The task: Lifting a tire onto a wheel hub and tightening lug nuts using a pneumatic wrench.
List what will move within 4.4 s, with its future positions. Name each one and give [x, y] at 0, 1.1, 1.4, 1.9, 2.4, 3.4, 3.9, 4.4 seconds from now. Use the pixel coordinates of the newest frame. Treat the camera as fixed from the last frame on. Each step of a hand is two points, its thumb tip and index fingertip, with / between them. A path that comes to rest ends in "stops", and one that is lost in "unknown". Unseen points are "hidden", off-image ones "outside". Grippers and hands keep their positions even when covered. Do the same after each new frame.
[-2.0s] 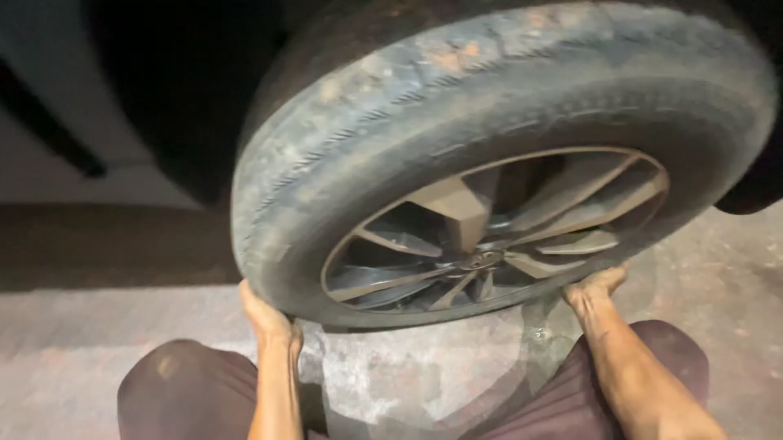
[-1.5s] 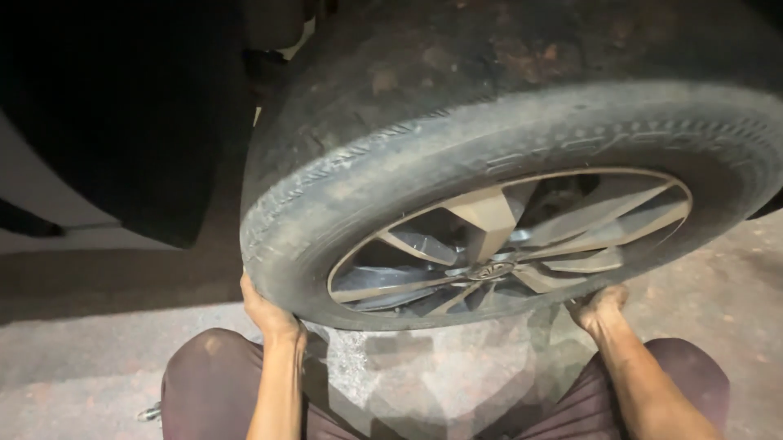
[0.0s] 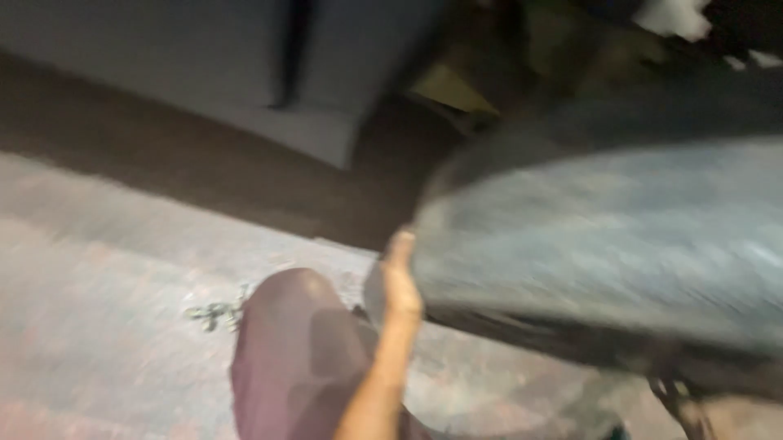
car wheel with tire: [612, 244] [684, 289] [673, 285] [675, 287] [703, 305] [661, 318] [678, 306] [657, 310]
left hand: [405, 237]/[410, 229] [393, 233]/[413, 216] [384, 229]/[398, 216] [388, 229]/[401, 221] [392, 228]/[408, 215] [381, 263]/[398, 249] [386, 253]/[408, 232] [394, 262]/[411, 249]
right hand: [666, 278]/[624, 265] [730, 376]/[718, 356] [717, 372]/[691, 343] [707, 368]/[681, 343] [724, 376]/[708, 340] outside [754, 385]/[733, 361] outside

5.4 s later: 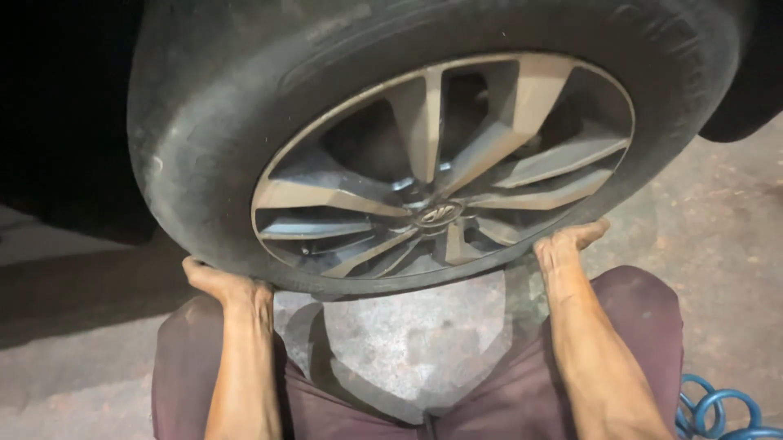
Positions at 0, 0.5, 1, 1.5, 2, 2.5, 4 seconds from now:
car wheel with tire: [440, 147] [448, 157] [426, 183] [404, 216] stops
deep metal socket: hidden hidden hidden [598, 357] [598, 357] [612, 364] [472, 317]
left hand: [193, 249]/[215, 208] [200, 259]/[220, 225] [321, 308]/[324, 300] [197, 395]/[195, 397] [400, 349]/[401, 357] outside [425, 279]/[434, 270]
right hand: [602, 206]/[583, 177] [594, 213]/[574, 188] [554, 222]/[526, 211] [404, 313]/[401, 323] [550, 346]/[562, 338] [601, 370]/[618, 378] [469, 345]/[482, 312]

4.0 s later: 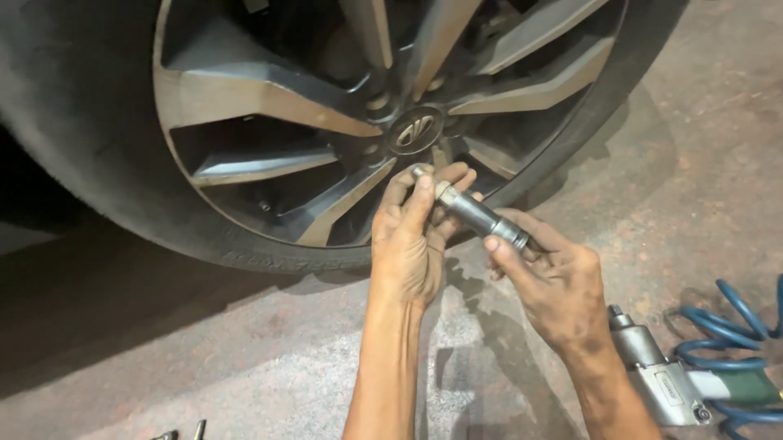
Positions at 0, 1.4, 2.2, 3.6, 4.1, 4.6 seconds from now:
car wheel with tire: [385, 98] [385, 98] [390, 83] [379, 80] [378, 71] [362, 72]
deep metal socket: [486, 220] [368, 134] [380, 126] [384, 123] [376, 125] [393, 119]
left hand: [423, 176]/[432, 170] [367, 106]/[390, 119] [262, 196]/[127, 234] [263, 185]/[149, 218] [258, 201]/[183, 247] [366, 156]/[403, 156]
right hand: [488, 250]/[495, 215] [353, 167]/[367, 126] [372, 141]/[391, 111] [372, 109]/[393, 133] [358, 133]/[400, 124] [364, 122]/[409, 135]

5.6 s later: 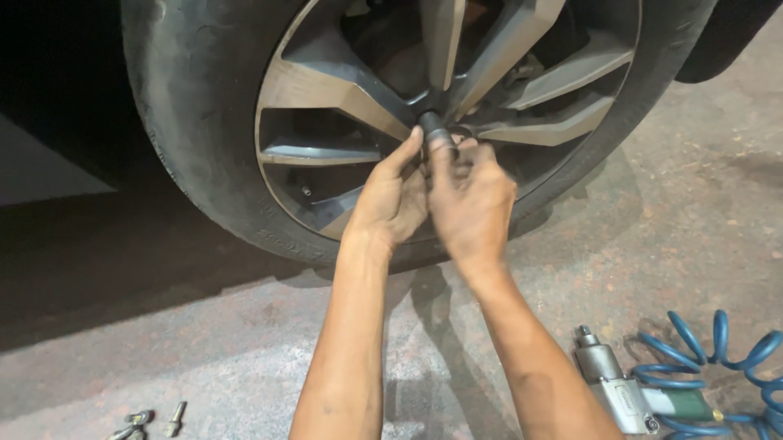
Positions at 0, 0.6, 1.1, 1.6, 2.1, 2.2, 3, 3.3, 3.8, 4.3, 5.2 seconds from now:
deep metal socket: [437, 134] [436, 137] [436, 142] [434, 144] [394, 186] [381, 222] [384, 262] [445, 258] [503, 185] [481, 170] [488, 170]
steel lug bolt: [176, 419] [176, 419] [176, 419] [176, 419] [176, 419] [176, 419] [329, 256] [411, 231] [484, 159] hidden hidden
left hand: [420, 116]/[454, 136] [427, 132]/[449, 148] [425, 129]/[437, 142] [420, 133]/[441, 141] [290, 296]/[287, 291] [240, 345]/[235, 341] [330, 249]/[339, 245] [410, 228]/[414, 225] [476, 168]/[499, 173] [467, 163]/[498, 163] [481, 164]/[498, 173]
right hand: [432, 149]/[454, 147] [456, 154]/[435, 185] [442, 147]/[432, 175] [424, 159]/[447, 168] [417, 229]/[408, 226] [387, 245]/[388, 227] [398, 280]/[401, 257] [456, 276]/[451, 261] [501, 205]/[522, 192] [493, 166]/[492, 188] [498, 174]/[498, 187]

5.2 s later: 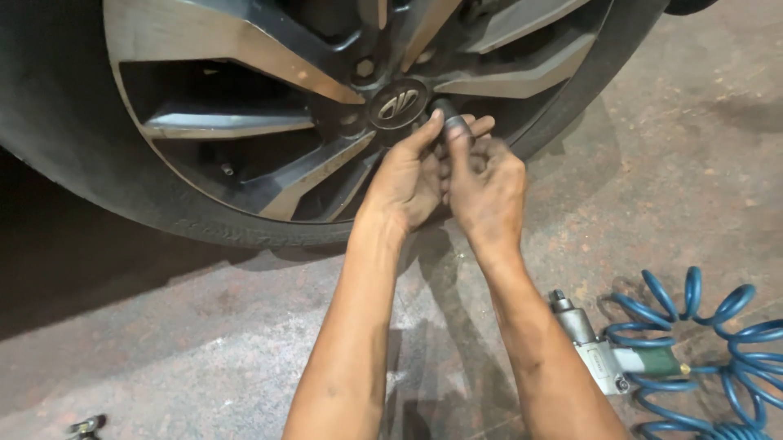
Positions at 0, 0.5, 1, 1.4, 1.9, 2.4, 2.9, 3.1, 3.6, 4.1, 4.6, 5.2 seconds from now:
deep metal socket: [450, 121] [449, 124] [451, 125] [450, 122] [448, 121] [451, 123] [356, 231] [325, 266] [296, 279] [387, 250] [416, 213] [397, 164]
steel lug bolt: [88, 424] [88, 424] [88, 424] [88, 424] [88, 424] [88, 424] [88, 424] [118, 394] [218, 293] [331, 239] [379, 177] hidden
left hand: [440, 114]/[462, 124] [435, 111]/[459, 121] [448, 115]/[457, 124] [443, 113]/[457, 130] [444, 110]/[455, 125] [450, 112]/[462, 122] [156, 356]/[119, 367] [86, 415]/[59, 418] [193, 286]/[197, 275] [312, 218]/[313, 208] [378, 187]/[382, 177] [374, 156]/[416, 147]
right hand: [461, 126]/[463, 141] [470, 126]/[451, 158] [473, 128]/[452, 161] [469, 128]/[449, 158] [462, 131]/[464, 145] [443, 144]/[471, 128] unknown

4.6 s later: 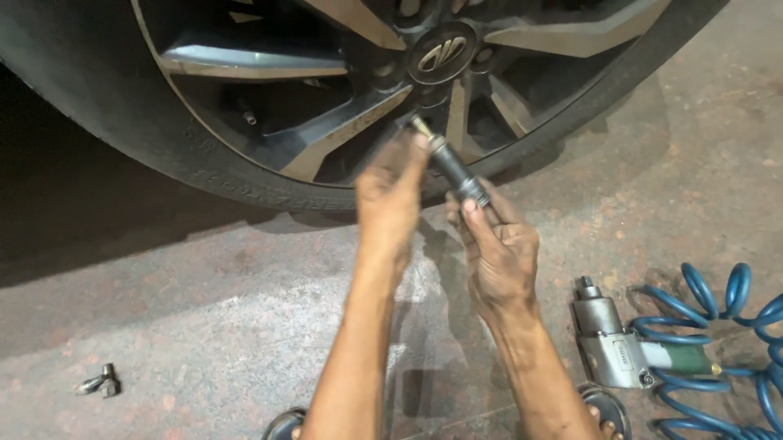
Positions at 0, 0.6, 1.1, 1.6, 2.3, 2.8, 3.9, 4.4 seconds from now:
deep metal socket: [460, 175] [445, 119] [452, 119] [445, 116] [448, 115] [448, 123] [450, 119] [439, 165]
steel lug bolt: [109, 380] [109, 380] [109, 380] [109, 380] [109, 380] [109, 380] [109, 380] [114, 365]
left hand: [423, 143]/[427, 133] [421, 109]/[467, 102] [444, 96]/[461, 109] [433, 98]/[461, 111] [433, 105]/[444, 112] [447, 96]/[465, 107] [440, 117]/[459, 124] [133, 362]/[98, 385]
right hand: [464, 208]/[464, 181] [440, 134]/[457, 123] [447, 126]/[465, 122] [445, 125]/[453, 128] [452, 123]/[457, 138] [444, 114]/[463, 123] [446, 130]/[459, 138] [461, 185]/[457, 191]

